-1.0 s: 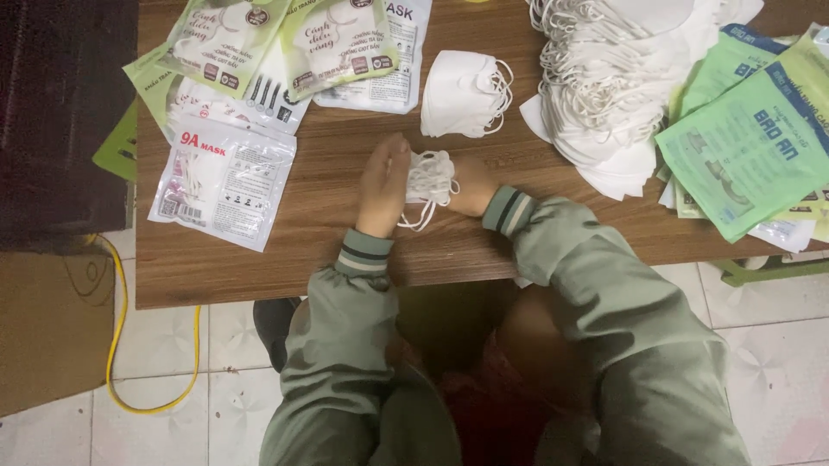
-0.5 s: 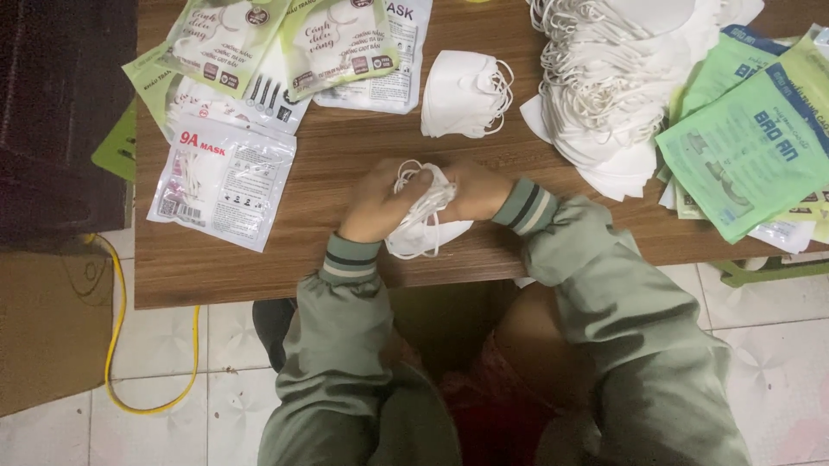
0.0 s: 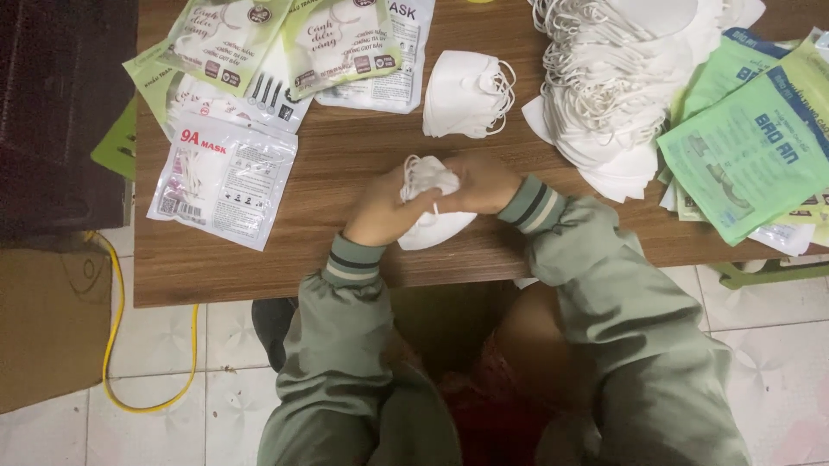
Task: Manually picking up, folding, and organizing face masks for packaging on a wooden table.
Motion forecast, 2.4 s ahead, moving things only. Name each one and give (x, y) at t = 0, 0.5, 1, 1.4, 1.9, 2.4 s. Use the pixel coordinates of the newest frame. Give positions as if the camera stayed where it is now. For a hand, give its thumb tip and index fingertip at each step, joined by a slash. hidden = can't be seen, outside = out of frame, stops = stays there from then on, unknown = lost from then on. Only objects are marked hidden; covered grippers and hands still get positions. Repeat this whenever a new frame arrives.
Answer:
stack of white face masks: (430, 203) (416, 174) (415, 178) (405, 179) stops
left hand: (448, 189)/(422, 166) (406, 145)/(398, 137) (400, 146)/(381, 124) (365, 135)/(382, 141) (367, 133)/(385, 136) (365, 131)/(383, 134)
right hand: (419, 215)/(427, 190) (425, 168)/(426, 139) (422, 169)/(426, 143) (447, 150)/(422, 132) (439, 155)/(419, 135) (441, 156)/(427, 131)

